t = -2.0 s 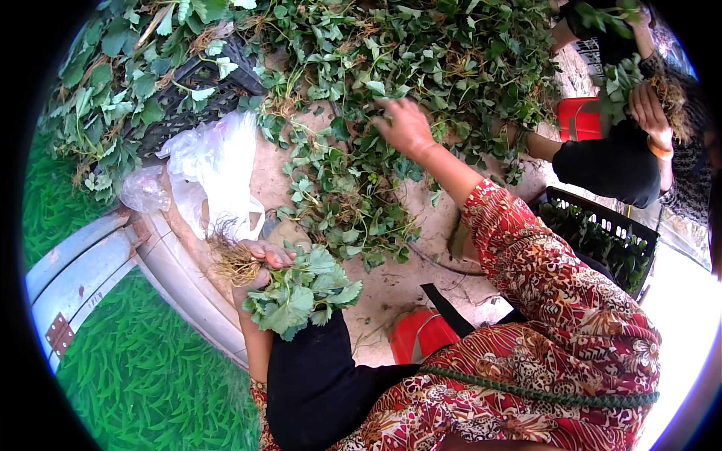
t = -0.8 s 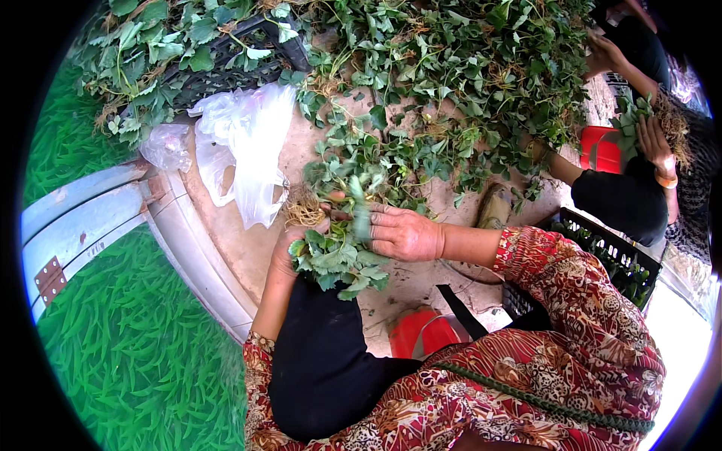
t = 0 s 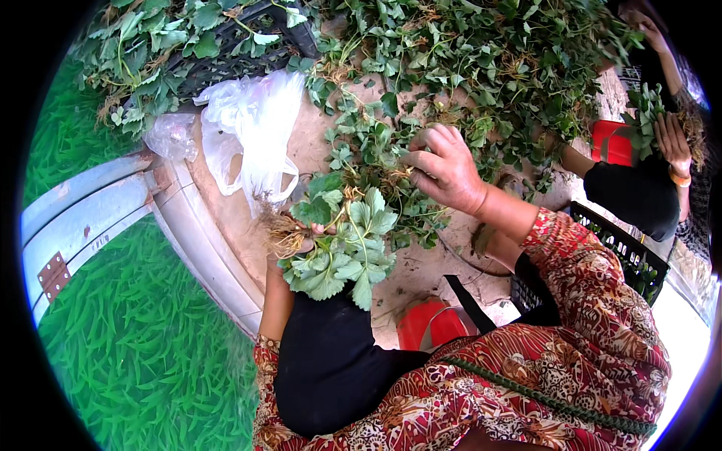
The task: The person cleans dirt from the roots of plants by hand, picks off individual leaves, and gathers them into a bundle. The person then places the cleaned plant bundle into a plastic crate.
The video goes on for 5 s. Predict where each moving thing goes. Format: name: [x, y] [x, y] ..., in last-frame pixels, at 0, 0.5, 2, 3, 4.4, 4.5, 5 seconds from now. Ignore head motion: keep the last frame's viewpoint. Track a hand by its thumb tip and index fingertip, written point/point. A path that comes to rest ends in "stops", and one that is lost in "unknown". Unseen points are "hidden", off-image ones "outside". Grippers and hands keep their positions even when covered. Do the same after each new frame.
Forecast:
bundle of leafy plants with roots: [327, 246] [320, 243] [332, 224] [338, 238] [325, 254] stops
left hand: [299, 231]/[300, 226] [320, 231]/[313, 206] [339, 217]/[323, 179] [341, 234]/[340, 195] [317, 255]/[314, 217] [320, 255]/[315, 214] [324, 253]/[319, 214]
right hand: [416, 173]/[408, 158] [404, 184]/[402, 175] [339, 202]/[334, 190] [394, 89]/[395, 86] [370, 106]/[364, 96] [372, 140]/[367, 134] [411, 52]/[409, 36]

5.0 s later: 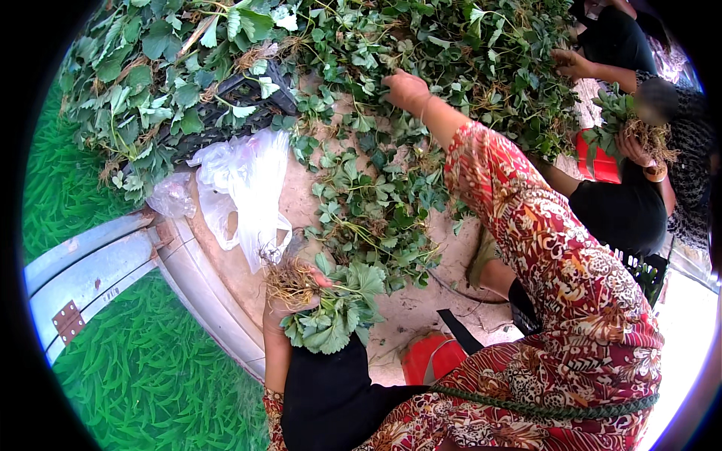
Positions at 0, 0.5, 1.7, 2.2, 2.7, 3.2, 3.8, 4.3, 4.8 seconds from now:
bundle of leafy plants with roots: [323, 302] [325, 304] [324, 309] [331, 306] [327, 290] [338, 289] [336, 296] [325, 288] [326, 299]
left hand: [319, 304]/[311, 269] [317, 310]/[307, 263] [304, 298]/[307, 289] [325, 308]/[324, 270] [330, 283]/[305, 229] [340, 291]/[329, 255] [335, 299]/[334, 265] [319, 281]/[310, 256] [325, 299]/[322, 256]
right hand: [384, 101]/[381, 84] [423, 274]/[403, 270] [366, 197]/[358, 175] [362, 127]/[368, 131] [345, 215]/[349, 210] [351, 114]/[350, 109] [375, 111]/[372, 111] [326, 213]/[323, 205] [366, 155]/[362, 148]

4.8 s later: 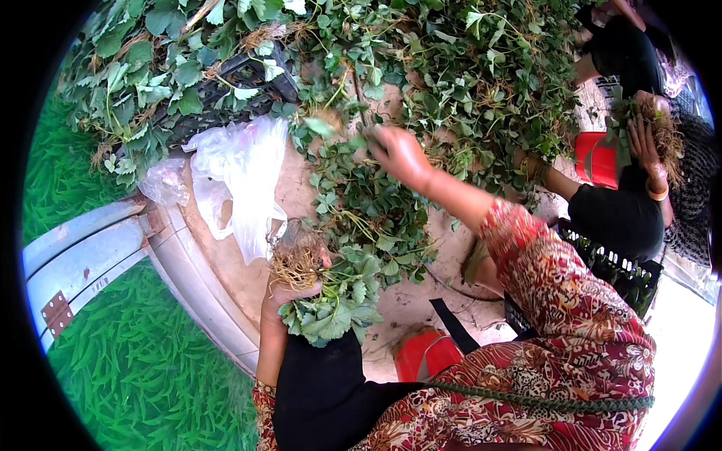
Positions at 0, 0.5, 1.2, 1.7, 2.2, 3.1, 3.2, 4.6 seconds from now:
bundle of leafy plants with roots: [323, 291] [322, 297] [296, 352] [548, 391] [541, 330] [504, 304] [503, 301] [481, 302]
left hand: [322, 291]/[320, 245] [320, 297]/[324, 266] [267, 349]/[252, 307] [572, 394]/[615, 321] [574, 306]/[575, 265] [524, 310]/[510, 271] [527, 311]/[513, 269] [504, 287]/[508, 245]
right hand: [371, 144]/[366, 136] [344, 98]/[347, 83] [455, 155]/[454, 145] [637, 281]/[619, 246] [642, 232]/[657, 208] [552, 248]/[564, 237] [559, 232]/[571, 223] [593, 251]/[578, 236]

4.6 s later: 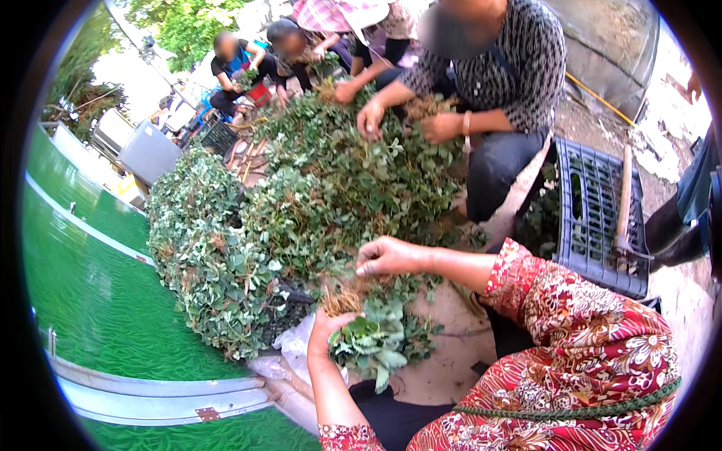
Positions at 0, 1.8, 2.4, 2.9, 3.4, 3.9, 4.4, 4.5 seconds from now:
bundle of leafy plants with roots: [359, 327] [372, 276] [400, 261] [420, 254] [422, 262] [422, 260] [409, 258] [409, 251]
left hand: [357, 315]/[355, 299] [386, 278]/[378, 264] [407, 253]/[397, 242] [437, 258]/[418, 242] [439, 272]/[406, 247] [440, 280]/[422, 264] [412, 270]/[406, 260] [408, 269]/[405, 260]
right hand: [359, 274]/[362, 273] [405, 247]/[401, 233] [409, 298]/[410, 240] [425, 294]/[419, 255] [426, 293]/[415, 268] [432, 293]/[415, 259] [422, 290]/[420, 262] [424, 287]/[423, 260]

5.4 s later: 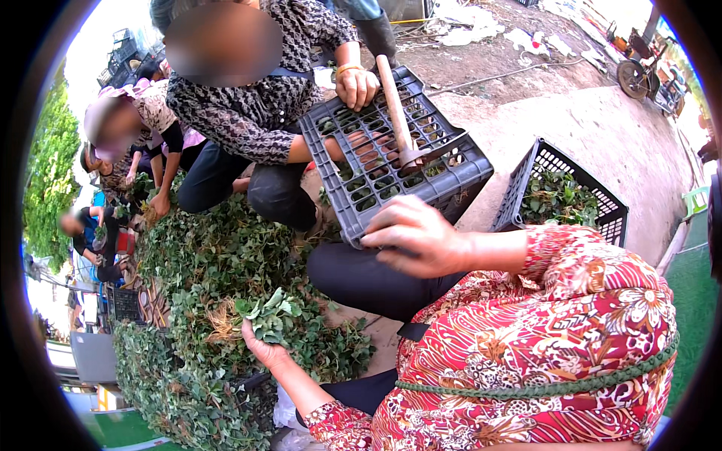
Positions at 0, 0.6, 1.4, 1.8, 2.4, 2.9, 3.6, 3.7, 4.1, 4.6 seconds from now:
bundle of leafy plants with roots: [254, 318] [256, 265] [368, 172] [400, 141] [401, 153] [421, 126] [427, 127] [427, 127] hidden hidden
black plastic crate: [395, 158] [394, 161] [385, 164] [387, 161] [385, 164] [389, 161] [385, 165] [388, 166] [379, 164] [372, 184]
small hoe with wooden handle: [397, 116] [401, 116] [398, 113] [399, 107] [396, 103] [398, 101] [405, 102] [412, 102] [411, 102] [317, 216]
left hand: [242, 321]/[248, 308] [233, 274]/[243, 262] [346, 179]/[366, 172] [372, 179]/[378, 172] [391, 223]/[387, 200] [400, 181]/[419, 175] [394, 173]/[417, 169] [385, 170]/[407, 166] [372, 195]/[371, 169] [260, 338]/[255, 334]
right hand: [383, 258]/[371, 243] [473, 131]/[470, 125] [466, 145]/[463, 134] [466, 149]/[463, 137] [467, 148]/[462, 140] [467, 150]/[462, 144] [458, 150]/[459, 145] [456, 149]/[459, 145] [455, 144]/[456, 135] [417, 198]/[411, 184]

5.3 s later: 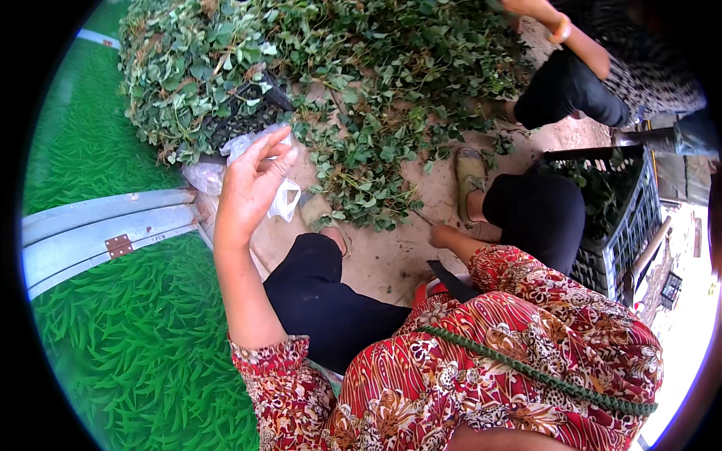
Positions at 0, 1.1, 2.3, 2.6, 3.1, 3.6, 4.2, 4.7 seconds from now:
left hand: [288, 158]/[283, 136] [338, 194]/[336, 190] [350, 179]/[345, 159] [338, 181]/[334, 171] [333, 169]/[327, 151] [338, 182]/[336, 172] [341, 190]/[343, 175] [305, 169]/[300, 162]
right hand: [425, 238]/[428, 234] [383, 193]/[386, 185] [372, 200]/[374, 178] [378, 161]/[379, 156] [339, 173]/[341, 154] [427, 122]/[439, 116] [359, 161]/[356, 152] [376, 126]/[372, 113]

